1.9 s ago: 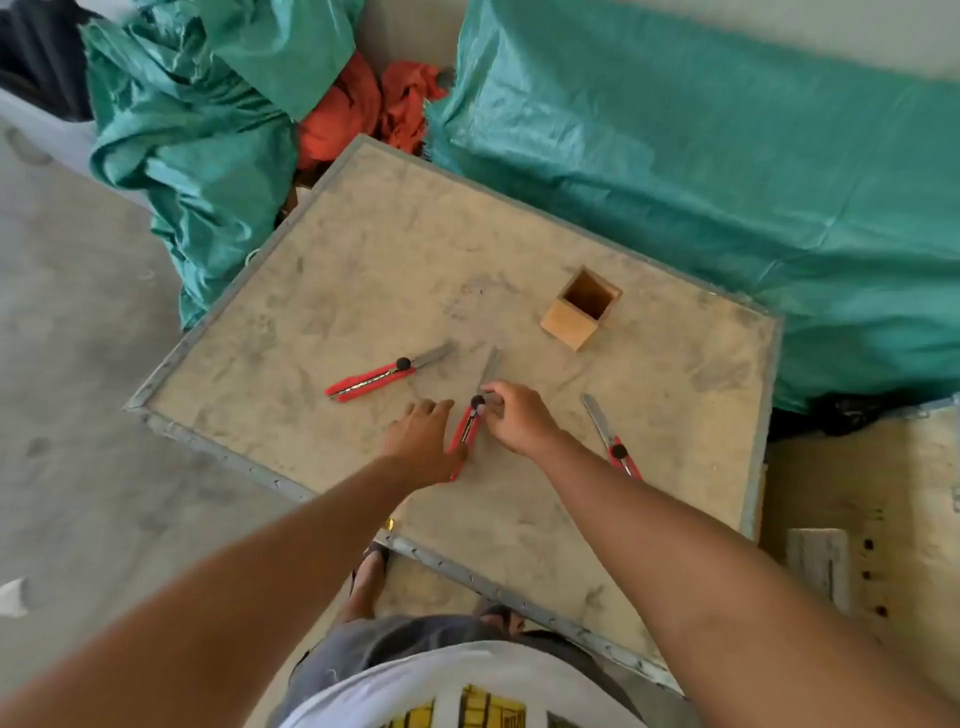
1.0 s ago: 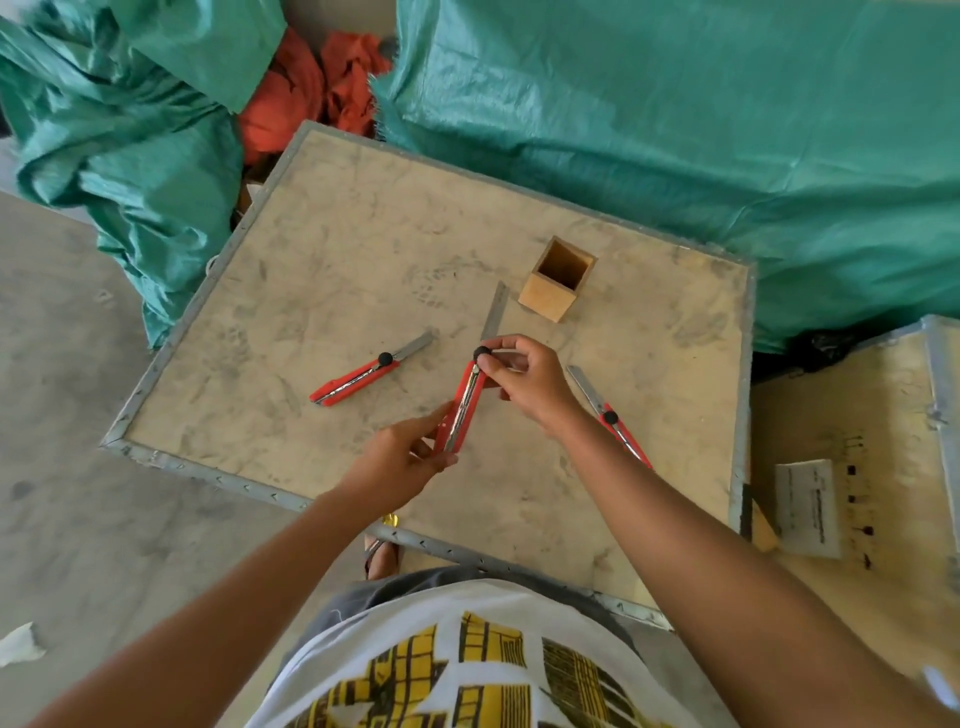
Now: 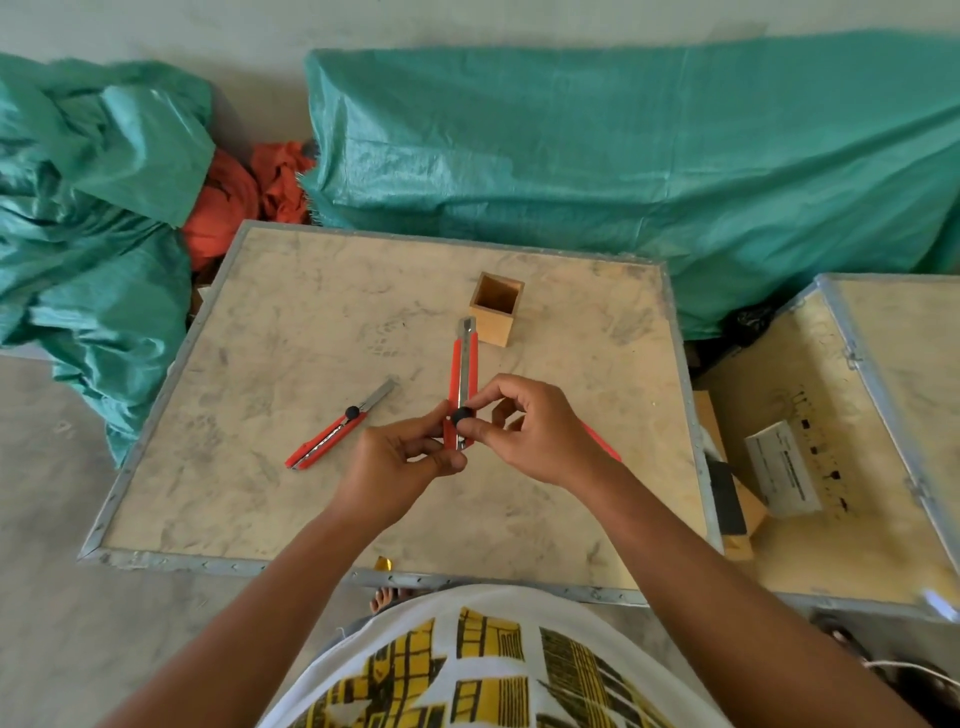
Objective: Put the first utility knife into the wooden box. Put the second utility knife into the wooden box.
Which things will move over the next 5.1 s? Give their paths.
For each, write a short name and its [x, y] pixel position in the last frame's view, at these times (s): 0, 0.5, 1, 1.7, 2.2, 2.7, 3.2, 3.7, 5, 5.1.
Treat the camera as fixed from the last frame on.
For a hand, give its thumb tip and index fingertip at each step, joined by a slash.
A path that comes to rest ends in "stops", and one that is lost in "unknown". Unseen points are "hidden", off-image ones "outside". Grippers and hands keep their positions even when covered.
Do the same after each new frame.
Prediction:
red utility knife: [463, 383] [504, 351] [525, 300] [503, 294] [502, 290] stops
red utility knife: [331, 432] [331, 432] [331, 432] [331, 432] [331, 432] [331, 432] [329, 436] [405, 385] [518, 307] [519, 303]
left hand: [459, 460]/[457, 404] [500, 425]/[497, 369] [514, 352]/[515, 306] [493, 310]/[482, 275] [474, 319]/[456, 293] [326, 429]/[314, 409] [325, 462]/[320, 444] [398, 433]/[388, 395] [513, 377]/[508, 327] [514, 372]/[509, 323]
right hand: [464, 423]/[466, 406] [499, 394]/[506, 371] [530, 293]/[540, 286] [506, 281]/[512, 266] [508, 292]/[515, 276] [383, 399]/[386, 397] [342, 419]/[345, 411] [417, 355]/[414, 341] [513, 344]/[516, 327] [513, 339]/[518, 324]

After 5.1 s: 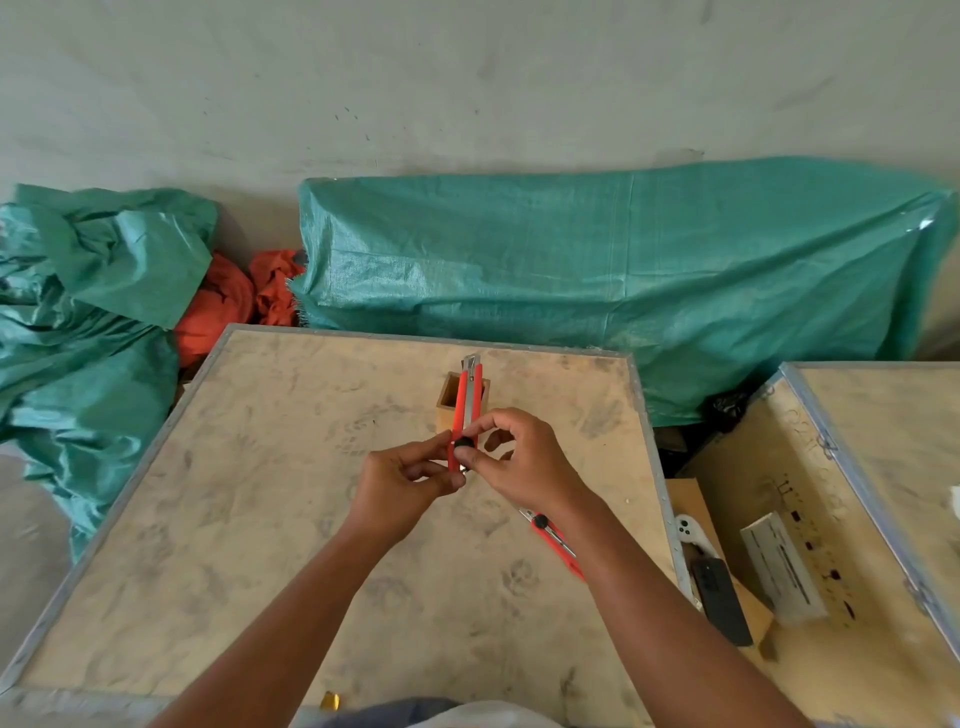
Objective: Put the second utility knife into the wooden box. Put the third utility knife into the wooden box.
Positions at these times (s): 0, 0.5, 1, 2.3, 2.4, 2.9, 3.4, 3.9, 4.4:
red utility knife: [466, 411] [474, 405] [469, 366] [457, 385] stops
red utility knife: [555, 542] [555, 542] [555, 542] [555, 542] [555, 542] [553, 555] [524, 501] [504, 501] [497, 475]
left hand: [462, 483]/[455, 433] [461, 466]/[459, 420] [462, 413]/[438, 375] [503, 488]/[502, 472] [508, 496]/[509, 479] [516, 510]/[514, 494] [516, 515]/[504, 477] [486, 540]/[487, 509] [478, 516]/[482, 492]
right hand: [460, 449]/[465, 433] [479, 408]/[480, 399] [475, 373]/[471, 357] [542, 504]/[532, 491] [542, 523]/[533, 509] [543, 545]/[531, 528] [518, 479]/[519, 459] [521, 474]/[511, 455] [498, 512]/[487, 493]

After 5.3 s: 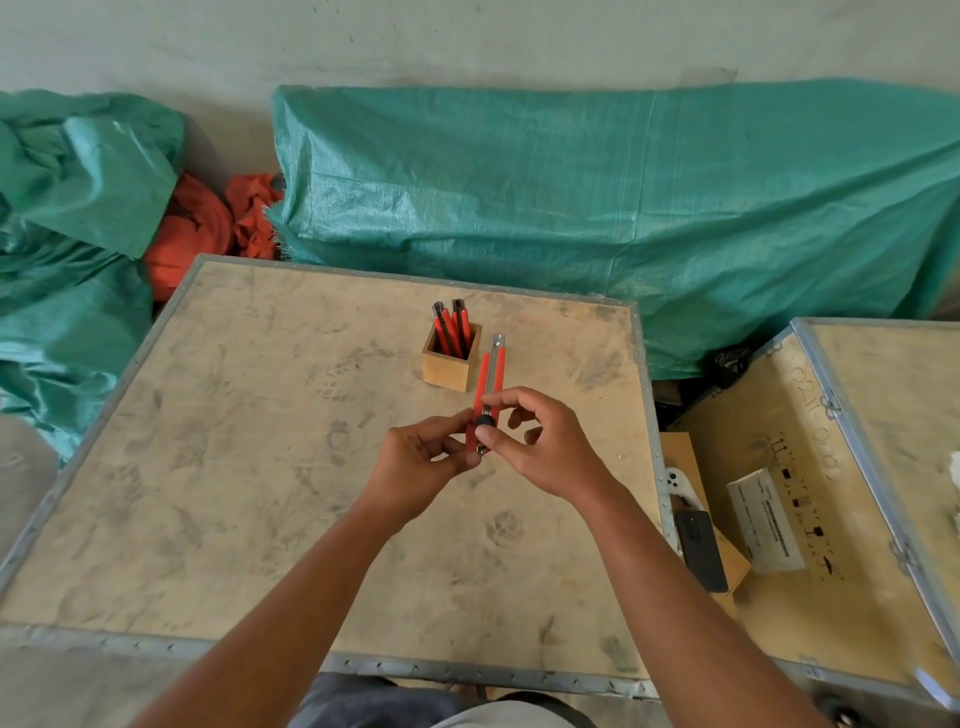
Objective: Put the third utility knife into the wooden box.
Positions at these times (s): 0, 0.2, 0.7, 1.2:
red utility knife: [487, 393] [489, 380] [478, 313] [460, 312]
left hand: [478, 458]/[474, 410] [474, 448]/[475, 401] [461, 377]/[461, 333] [453, 357]/[452, 333]
right hand: [480, 429]/[485, 410] [475, 414]/[493, 407] [485, 331]/[482, 307] [467, 331]/[459, 315]

